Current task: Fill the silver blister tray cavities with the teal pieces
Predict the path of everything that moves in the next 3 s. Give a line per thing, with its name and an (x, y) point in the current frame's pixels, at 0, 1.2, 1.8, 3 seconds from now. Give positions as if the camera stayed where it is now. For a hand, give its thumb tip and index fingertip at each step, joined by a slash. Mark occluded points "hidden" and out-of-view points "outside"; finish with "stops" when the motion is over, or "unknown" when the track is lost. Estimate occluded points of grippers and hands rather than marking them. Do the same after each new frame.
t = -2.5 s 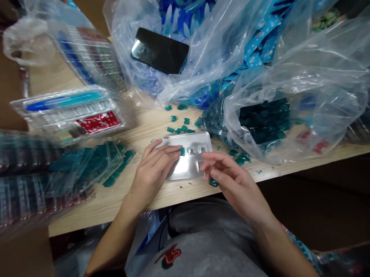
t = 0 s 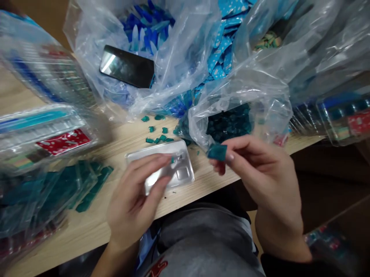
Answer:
teal square piece: (217, 152) hidden (179, 155) (179, 155)
left hand: (165, 174)/(166, 158) (183, 164)/(188, 154) (161, 180)/(163, 188) (166, 185)/(164, 192)
right hand: (218, 152)/(216, 155) (236, 142)/(228, 136) (225, 186)/(219, 181) (183, 207)/(171, 196)

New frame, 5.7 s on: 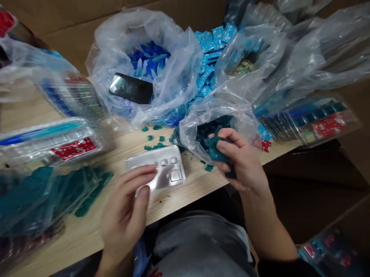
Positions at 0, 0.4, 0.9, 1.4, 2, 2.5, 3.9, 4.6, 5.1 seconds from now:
handful of teal pieces: (220, 152) (147, 179) (140, 184) (160, 176) (155, 174) (159, 169) (166, 171) (167, 170) (159, 178)
teal square piece: hidden (137, 177) (125, 178) (130, 167) (134, 165) (131, 167) stops
teal square piece: hidden hidden hidden hidden hidden (143, 176) (137, 165) (143, 164) (141, 165)
left hand: (147, 185)/(152, 173) (134, 181)/(132, 169) (122, 181)/(111, 180) (128, 167)/(128, 166) (131, 170)/(134, 159) (145, 180)/(146, 169) (142, 166)/(141, 164) (140, 167)/(146, 161) (151, 178)/(154, 166)
right hand: (209, 145)/(215, 141) (139, 172)/(139, 169) (139, 174)/(128, 165) (158, 163)/(154, 157) (151, 161)/(147, 157) (151, 158)/(149, 158) (156, 171)/(151, 161) (159, 167)/(155, 155) (148, 177)/(149, 172)

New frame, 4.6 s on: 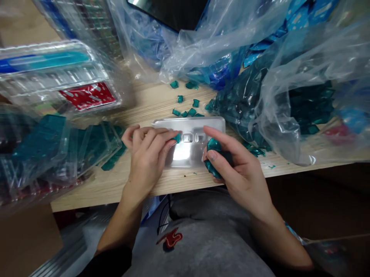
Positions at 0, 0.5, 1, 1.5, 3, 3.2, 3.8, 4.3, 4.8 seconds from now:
handful of teal pieces: (216, 158) (211, 171) (224, 161) (226, 160) (223, 167) (220, 168) (213, 168) (218, 169) (219, 162)
teal square piece: hidden (194, 160) (178, 139) (189, 139) stops
teal square piece: hidden hidden hidden hidden (205, 168) (200, 167) (202, 168) (200, 163) (203, 138)
left hand: (173, 140)/(180, 134) (192, 163)/(204, 150) (178, 145)/(181, 135) (185, 143)/(192, 140) (196, 165)/(201, 165) (193, 168)/(195, 168) (195, 180)/(199, 173) (187, 168)/(192, 166) (166, 149)/(172, 145)
right hand: (206, 151)/(199, 131) (193, 164)/(194, 158) (209, 151)/(209, 138) (217, 142)/(212, 136) (212, 161)/(199, 156) (199, 174)/(198, 160) (197, 167)/(200, 163) (197, 171)/(199, 161) (208, 143)/(199, 133)

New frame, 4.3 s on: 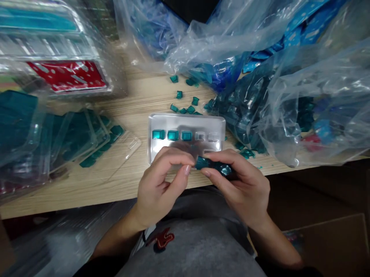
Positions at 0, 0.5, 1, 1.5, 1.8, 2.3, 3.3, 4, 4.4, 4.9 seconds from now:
clear blister tray: (187, 138) (187, 138) (187, 138) (187, 138) (187, 138) (188, 143) hidden outside stops
handful of teal pieces: (222, 168) (222, 162) (223, 155) hidden hidden hidden hidden hidden hidden hidden
teal square piece: (202, 162) (204, 137) (201, 138) (201, 138) (201, 138) (201, 138) hidden hidden hidden hidden
teal square piece: hidden hidden hidden (222, 169) (226, 139) (216, 138) hidden hidden hidden hidden
teal square piece: hidden hidden hidden hidden hidden hidden (232, 221) (194, 202) (199, 201) (195, 192)
left hand: (189, 167)/(195, 165) (166, 146)/(176, 142) (187, 158)/(200, 145) (204, 172)/(216, 172) (194, 167)/(204, 165) (180, 168)/(182, 167) unknown
right hand: (199, 170)/(203, 161) (209, 143)/(201, 132) (206, 159)/(201, 125) (220, 176)/(221, 156) (231, 145)/(225, 139) (222, 145)/(211, 139) (225, 190)/(218, 173) (190, 150)/(181, 158) (235, 153)/(206, 154) (196, 199)/(201, 198)

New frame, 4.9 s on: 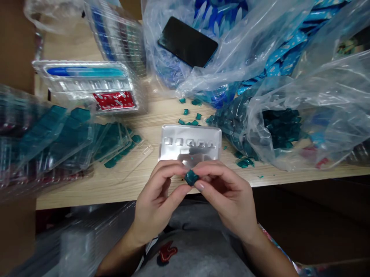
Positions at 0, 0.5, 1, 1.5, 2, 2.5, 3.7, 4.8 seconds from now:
teal square piece: (191, 178) (200, 179) (200, 186) (212, 144) stops
teal square piece: hidden hidden hidden hidden hidden hidden (200, 167) (209, 169)
left hand: (186, 184)/(188, 171) (192, 186)/(199, 182) (194, 189)/(199, 190) (177, 172)/(186, 161) (171, 172)/(182, 162) (177, 175)/(188, 169) (195, 170)/(196, 162) (204, 170)/(211, 169)
right hand: (192, 183)/(193, 173) (200, 189)/(201, 173) (201, 192)/(199, 179) (216, 149)/(204, 140) (233, 170)/(220, 155) (254, 134)/(245, 138) (201, 169)/(206, 167) (210, 174)/(205, 145)

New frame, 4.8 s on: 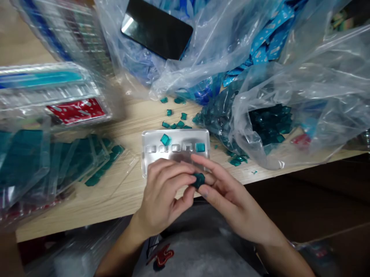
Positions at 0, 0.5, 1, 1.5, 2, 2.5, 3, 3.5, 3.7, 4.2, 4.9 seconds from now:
teal square piece: (198, 180) (187, 147) stops
teal square piece: hidden hidden hidden hidden (203, 171) (184, 170) (175, 169) (179, 149) stops
teal square piece: hidden hidden hidden hidden (225, 181) (194, 168) (195, 170) (207, 169) (207, 171) (194, 176) (164, 148)
teal square piece: hidden hidden hidden hidden hidden hidden (205, 168) (219, 169) (217, 171) (210, 174) (205, 174)
left hand: (192, 182)/(199, 182) (185, 153)/(191, 147) (189, 149)/(189, 143) (168, 131)/(170, 123) (197, 177)/(200, 165) (180, 174)/(185, 170) (171, 174)/(174, 163) (182, 153)/(174, 148) (180, 151)/(177, 145) (184, 186)/(194, 174) (168, 151)/(165, 144)
right hand: (197, 190)/(189, 155) (251, 139)/(245, 120) (239, 133)/(230, 128) (270, 130)/(262, 125) (216, 171)/(220, 172) (189, 168)/(182, 155) (200, 168)/(196, 159) (210, 169)/(209, 159) (210, 169)/(207, 160) (202, 175)/(199, 164) (195, 173)/(190, 165)

